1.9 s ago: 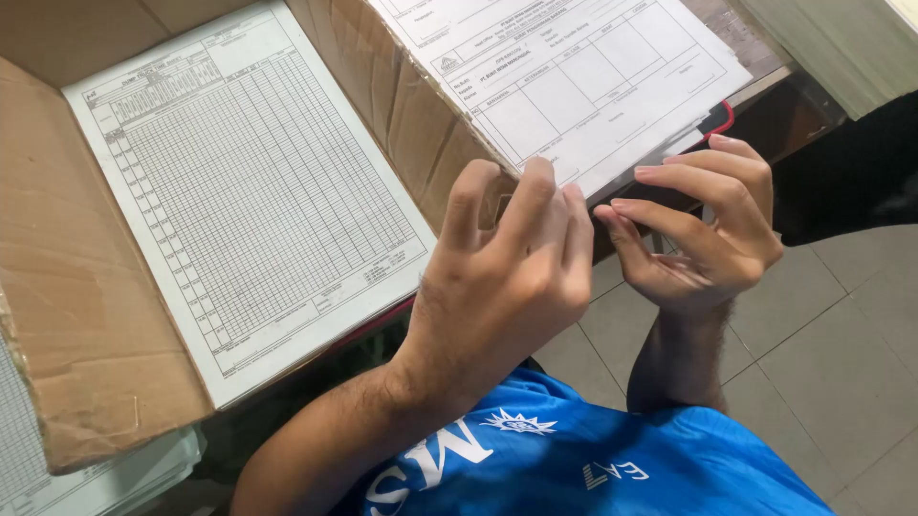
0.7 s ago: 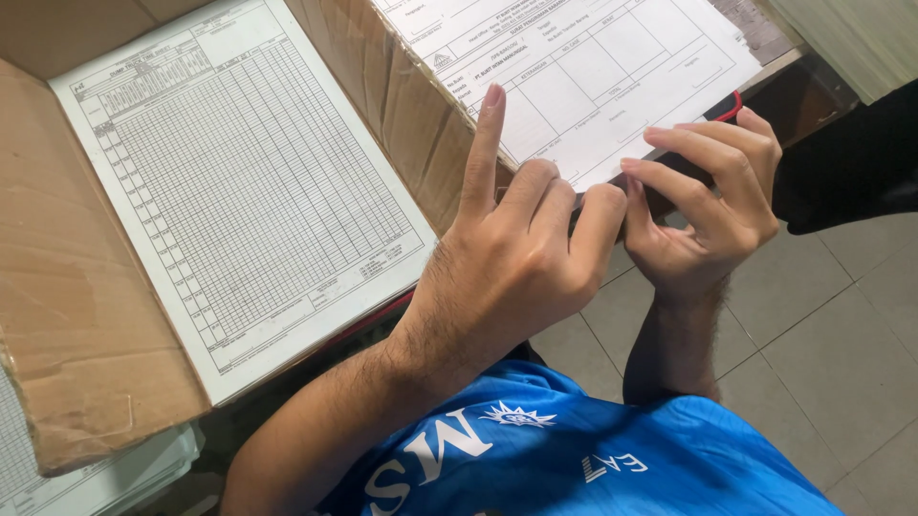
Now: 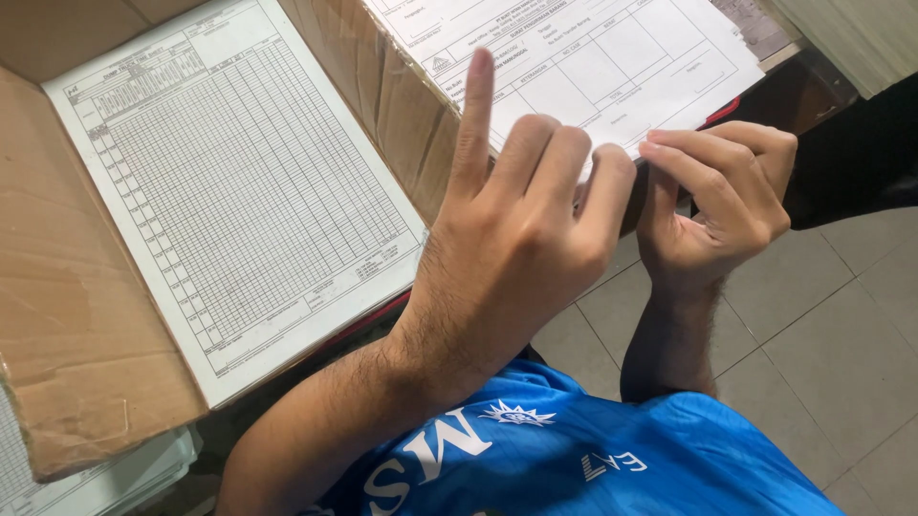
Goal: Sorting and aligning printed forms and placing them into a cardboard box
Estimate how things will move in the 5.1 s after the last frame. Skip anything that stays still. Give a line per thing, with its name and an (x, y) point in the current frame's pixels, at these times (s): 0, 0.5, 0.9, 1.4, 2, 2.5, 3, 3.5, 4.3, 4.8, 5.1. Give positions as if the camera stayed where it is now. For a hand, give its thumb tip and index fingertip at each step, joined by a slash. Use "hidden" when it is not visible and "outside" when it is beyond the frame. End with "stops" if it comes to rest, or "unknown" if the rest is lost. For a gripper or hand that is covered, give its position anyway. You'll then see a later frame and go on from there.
white printed form with wide-column tables: (534, 29) (561, 24) (472, 77) (228, 202) (199, 217) (209, 202) (209, 200) (213, 200) (209, 200) (213, 194) (218, 186)
left hand: (592, 133)/(588, 172) (626, 142)/(611, 164) (562, 296)/(578, 257) (279, 433)/(264, 443) (270, 369)/(259, 352) (274, 360)/(272, 334) (302, 360)/(275, 331) (283, 357)/(276, 326) (311, 354)/(276, 325) (311, 348)/(285, 319) (289, 342)/(287, 343)
right hand: (658, 143)/(643, 150) (661, 135)/(657, 134) (644, 169)/(645, 158) (479, 254)/(465, 258) (384, 294)/(373, 293) (385, 273)/(368, 277) (399, 286)/(373, 275) (381, 302)/(376, 288) (349, 334)/(334, 325) (279, 355)/(225, 298) (268, 313)/(226, 254)

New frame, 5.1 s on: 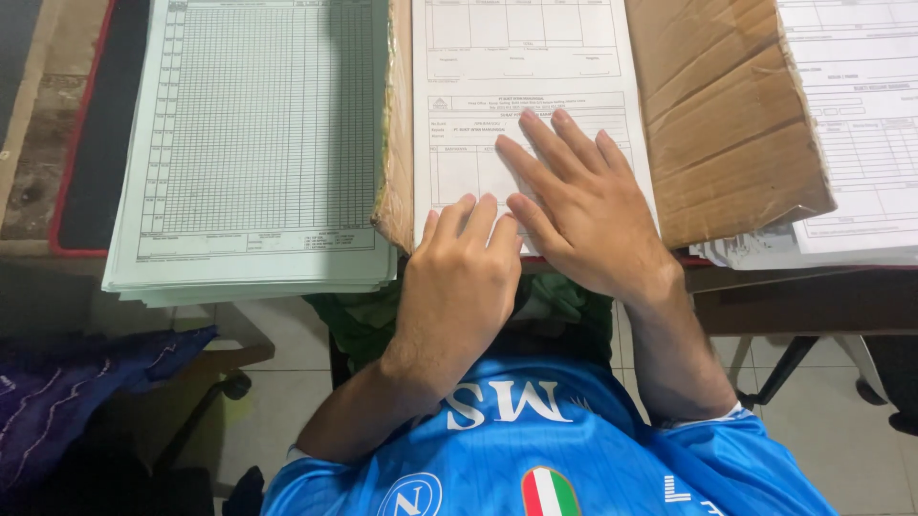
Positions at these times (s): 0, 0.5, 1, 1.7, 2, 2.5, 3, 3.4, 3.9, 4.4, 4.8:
pale green grid form sheet: (261, 107) (261, 107) (261, 107) (261, 107) (261, 107) (261, 107) (261, 107) (261, 107) (244, 99) (346, 127) (483, 140)
left hand: (515, 235)/(506, 235) (522, 184)/(516, 110) (549, 191)/(538, 106) (532, 178)/(524, 103) (532, 199)/(527, 127) (441, 356)/(457, 326) (290, 241)/(278, 196) (339, 238)/(288, 166) (117, 233)/(80, 203) (249, 263)/(233, 272) (325, 302)/(336, 298)
right hand: (512, 202)/(498, 139) (531, 193)/(533, 117) (549, 193)/(545, 128) (556, 222)/(552, 153) (548, 185)/(544, 118) (512, 168)/(541, 94) (498, 174)/(534, 100) (498, 175)/(532, 102) (500, 179)/(530, 106) (403, 248)/(383, 125) (643, 363)/(556, 257)

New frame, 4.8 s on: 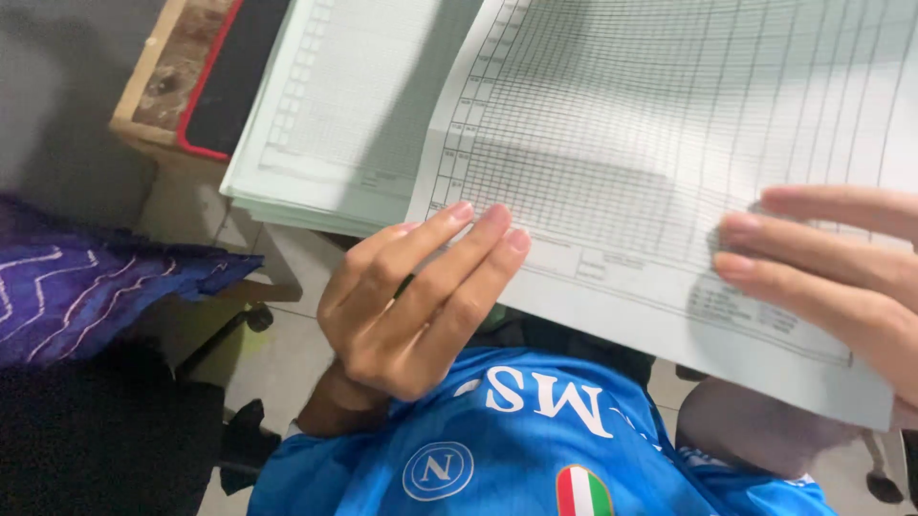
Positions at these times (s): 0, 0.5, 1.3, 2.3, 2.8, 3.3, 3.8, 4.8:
pale green grid form sheet: (696, 122) (749, 158) (660, 127) (659, 116) (660, 117) (659, 116) (656, 116) (656, 101)
left hand: (513, 240)/(525, 238) (635, 296)/(652, 286) (608, 259)/(623, 250) (608, 234)/(629, 220) (621, 249)/(629, 224) (626, 251)/(620, 225) (620, 250)/(616, 226) (632, 203)/(650, 152)
right hand: (792, 377)/(729, 254) (751, 345)/(851, 311) (694, 256)/(711, 249) (723, 243)/(706, 235) (725, 260)/(703, 233) (715, 277)/(692, 248) (665, 252)/(654, 228) (640, 209)/(672, 130)

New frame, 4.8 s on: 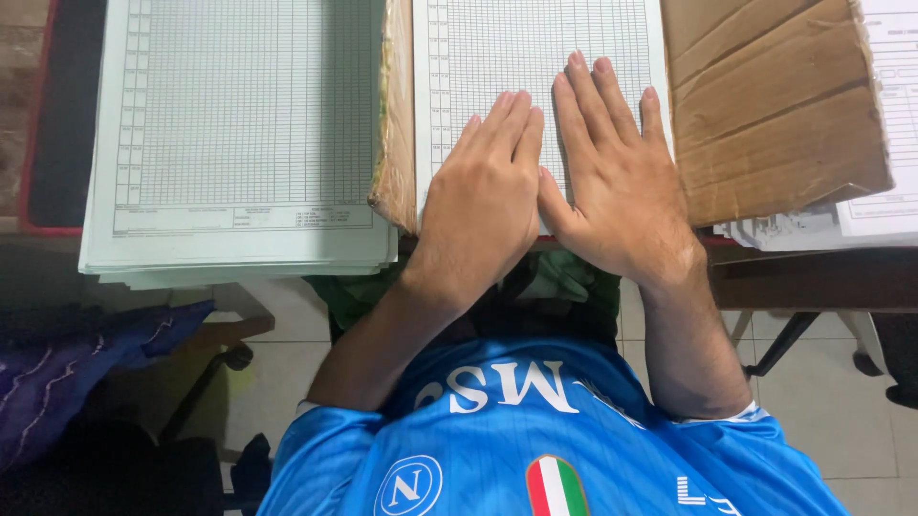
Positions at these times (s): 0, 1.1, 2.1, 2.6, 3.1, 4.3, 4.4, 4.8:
white printed form with round logo and lined tables: (895, 93) (895, 93) outside outside outside outside outside outside
left hand: (534, 167)/(540, 109) (598, 186)/(572, 79) (593, 181)/(557, 85) (592, 180)/(559, 83) (598, 179)/(561, 83) outside outside outside
right hand: (543, 172)/(557, 80) (816, 269)/outside outside outside/(904, 218) (895, 244)/(903, 217) outside outside outside

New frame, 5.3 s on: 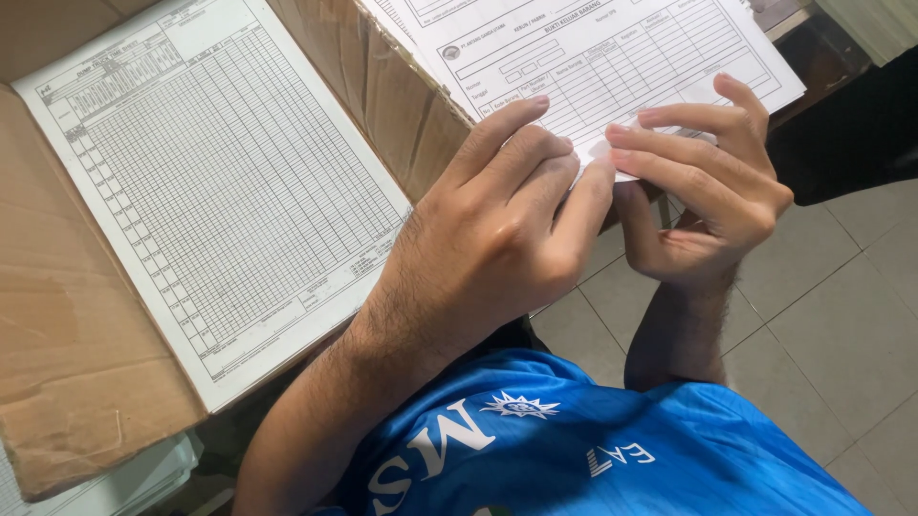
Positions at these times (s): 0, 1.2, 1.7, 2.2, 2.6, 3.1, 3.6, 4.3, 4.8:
white printed form with round logo and lined tables: (567, 29) (563, 32) (563, 34) (565, 34) (563, 33) (561, 36) (562, 37) (566, 36) (467, 99)
left hand: (579, 150)/(583, 172) (577, 188)/(557, 184) (584, 231)/(539, 184) (581, 220)/(540, 165) (578, 214)/(540, 167) (582, 217)/(541, 161) (582, 218)/(540, 156) (552, 144)/(546, 168) (464, 354)/(522, 326)
right hand: (623, 175)/(617, 165) (624, 181)/(631, 172) (619, 172)/(626, 158) (656, 189)/(675, 170) (605, 211)/(593, 235) (607, 199)/(584, 192) (606, 201)/(588, 197) (603, 199)/(592, 199) (751, 183)/(797, 167)

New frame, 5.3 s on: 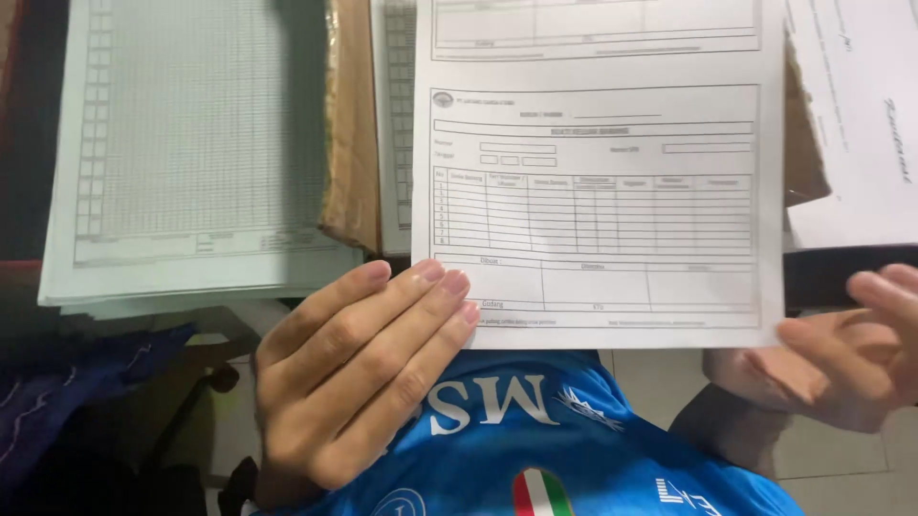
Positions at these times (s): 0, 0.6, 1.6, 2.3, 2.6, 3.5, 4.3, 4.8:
white printed form with round logo and lined tables: (597, 86) (498, 91) (499, 70) stops
left hand: (458, 318)/(473, 309) (447, 273)/(460, 263) (463, 239)/(481, 222) (490, 251)/(487, 224) (505, 212)/(494, 192) (546, 198)/(527, 97) (326, 350)/(312, 310) (321, 254)/(245, 178)
right hand: (769, 358)/(806, 329) (635, 247)/(636, 255) (625, 246)/(635, 227) (479, 191)/(457, 121) (492, 188)/(488, 95) (516, 216)/(524, 116) (470, 180)/(487, 89) (477, 183)/(491, 98)

